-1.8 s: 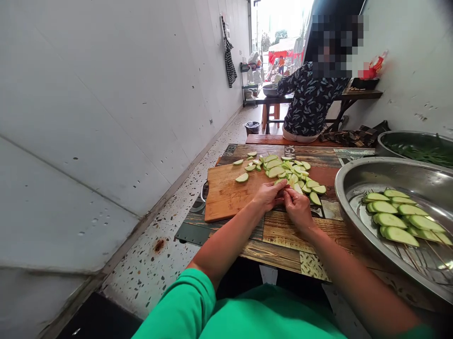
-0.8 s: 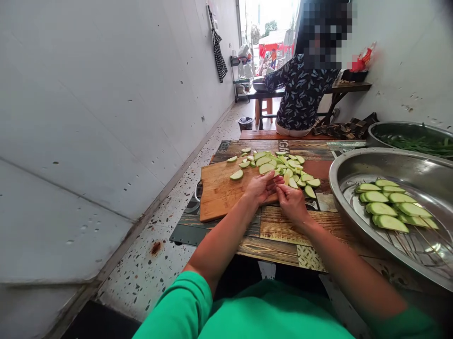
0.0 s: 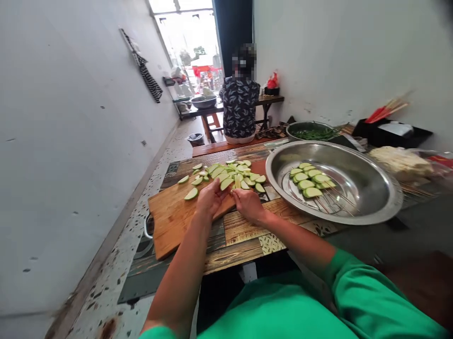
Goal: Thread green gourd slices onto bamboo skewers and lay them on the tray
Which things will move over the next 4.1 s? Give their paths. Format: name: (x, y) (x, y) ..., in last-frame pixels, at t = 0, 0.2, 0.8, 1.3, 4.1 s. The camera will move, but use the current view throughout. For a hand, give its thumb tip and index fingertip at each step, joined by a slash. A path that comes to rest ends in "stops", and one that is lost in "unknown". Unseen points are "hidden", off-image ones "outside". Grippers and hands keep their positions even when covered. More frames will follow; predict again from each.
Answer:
bamboo skewer loaded with gourd slices: (224, 177) (245, 158) (315, 166) (232, 180) (306, 177)
left hand: (219, 177)/(221, 178) (216, 179)/(221, 180) (220, 181)/(222, 181) (206, 170)/(216, 175) (223, 203)/(240, 187)
right hand: (234, 192)/(233, 198) (264, 185)/(260, 189) (335, 178)/(333, 187) (240, 201)/(236, 204) (287, 219)/(277, 217)

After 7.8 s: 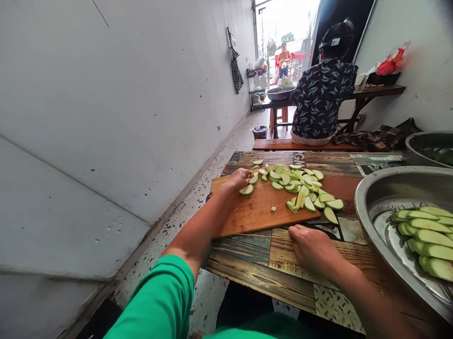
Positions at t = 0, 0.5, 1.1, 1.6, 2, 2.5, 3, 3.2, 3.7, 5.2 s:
thin bamboo skewer: hidden hidden hidden (280, 205) (274, 208) (269, 206) (268, 206) (269, 207) (268, 208) (267, 213)
large half-moon gourd slice: (246, 189) (246, 189) (247, 197) (253, 180) (244, 182) (246, 183) stops
narrow green gourd slice: (250, 186) (258, 200) stops
small green gourd slice: (254, 178) (269, 195) stops
left hand: (252, 180)/(254, 176) (253, 194)/(250, 189) (254, 207)/(249, 190) (259, 184)/(257, 174) (247, 180)/(246, 181) (247, 181)/(249, 180) (248, 182)/(251, 180) (248, 182)/(251, 180) (248, 181)/(249, 180) (252, 181)/(253, 179)
right hand: (298, 240)/(295, 243) (298, 248)/(298, 258) (290, 233)/(287, 235) (290, 221)/(284, 213) (284, 229)/(280, 216) (283, 228)/(278, 217) (284, 228)/(278, 216) (284, 229)/(277, 217) (283, 230)/(276, 218) (275, 228)/(269, 226)

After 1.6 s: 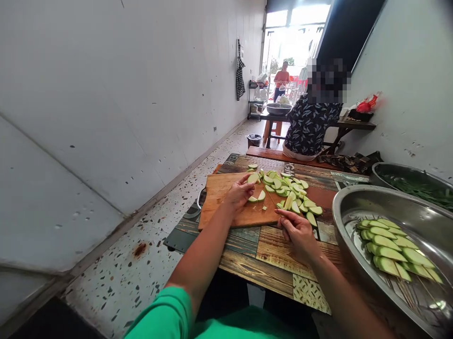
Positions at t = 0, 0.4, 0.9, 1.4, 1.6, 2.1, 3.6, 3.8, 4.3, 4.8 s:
thin bamboo skewer: (273, 203) (267, 206) (262, 204) (262, 203) (262, 204) (261, 205) (260, 209) (258, 204) (253, 205) (252, 206)
large half-moon gourd slice: (253, 178) (234, 180) (235, 182) (235, 182) (235, 181) (233, 182) (237, 183) (234, 183) (227, 186) (229, 186)
left hand: (256, 184)/(254, 175) (245, 179)/(244, 179) (245, 180)/(247, 179) (245, 181)/(248, 179) (245, 181)/(248, 179) (246, 180)/(247, 179) (249, 180)/(251, 178) (248, 180)/(249, 177) (244, 180)/(240, 179) (243, 178)/(242, 178)
right hand: (280, 217)/(275, 211) (275, 223)/(271, 213) (273, 224)/(269, 214) (274, 223)/(269, 213) (274, 224)/(269, 214) (273, 224)/(268, 215) (267, 222)/(260, 221) (262, 219)/(261, 218) (256, 216)/(256, 221) (254, 215)/(250, 215)

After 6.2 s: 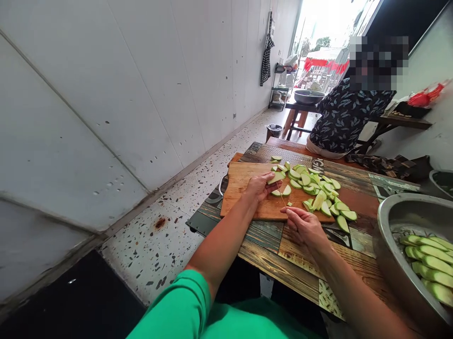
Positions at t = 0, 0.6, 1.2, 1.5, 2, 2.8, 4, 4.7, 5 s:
thin bamboo skewer: (282, 198) (286, 195) (282, 197) (288, 194) (308, 186) (281, 196) (278, 198) stops
large half-moon gourd slice: (277, 177) (279, 177) (274, 177) (286, 188) (309, 194) (286, 205) (284, 209) stops
narrow green gourd slice: (276, 193) (276, 193) (276, 193) (276, 193) (276, 193) (263, 173) (263, 173) (268, 170) (269, 171)
left hand: (275, 174)/(276, 173) (278, 174)/(278, 174) (273, 169)/(274, 172) (285, 176)/(284, 179) (278, 188)/(284, 182) (260, 169)/(265, 171) (264, 168)/(263, 170) (261, 167)/(268, 170) (264, 170)/(268, 171)
right hand: (286, 209)/(281, 210) (287, 208)/(283, 207) (283, 208)/(279, 209) (289, 207)/(284, 209) (308, 200)/(305, 205) (288, 213)/(284, 218) (287, 216)/(282, 221) (286, 214)/(280, 219) (283, 215)/(279, 221)

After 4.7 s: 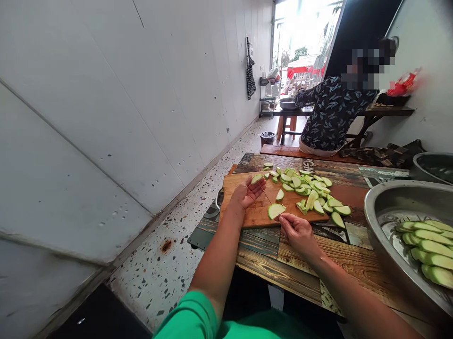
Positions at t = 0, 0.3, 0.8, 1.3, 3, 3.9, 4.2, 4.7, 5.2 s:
narrow green gourd slice: (258, 178) (259, 179) (255, 179) (258, 180) hidden (270, 198) stops
small green gourd slice: (280, 195) (280, 195) (280, 195) (280, 195) (281, 195) (254, 180) (255, 180) (256, 180) (260, 183)
left hand: (251, 176)/(258, 178) (255, 179)/(258, 179) (252, 178)/(254, 178) (254, 178)/(257, 179) (286, 201)/(282, 190) (251, 177)/(253, 178) (253, 178)/(254, 178) (254, 177)/(255, 179) (259, 180)/(259, 181)

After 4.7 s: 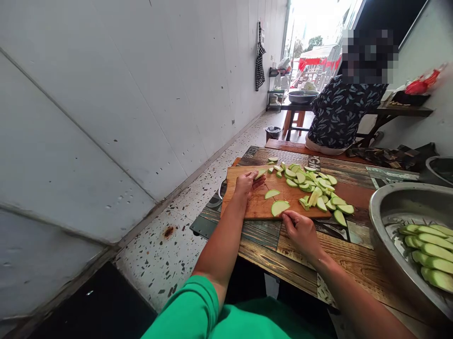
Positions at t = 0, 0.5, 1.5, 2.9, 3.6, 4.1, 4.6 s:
thin bamboo skewer: (274, 199) (275, 199) (274, 199) (284, 193) stops
large half-moon gourd slice: (280, 207) (280, 208) (277, 207) (286, 201) stops
narrow green gourd slice: (272, 194) (272, 195) (272, 193) (284, 187) stops
small green gourd slice: (260, 173) (265, 177) (269, 179) (281, 181) stops
left hand: (259, 170)/(259, 172) (264, 173)/(264, 175) (268, 176)/(268, 177) (281, 182)/(283, 184) (283, 181)/(287, 183) (287, 185)/(289, 187) (286, 183)/(287, 185)
right hand: (283, 214)/(278, 218) (282, 215)/(277, 220) (279, 214)/(275, 219) (287, 207)/(282, 213) (289, 206)/(283, 211) stops

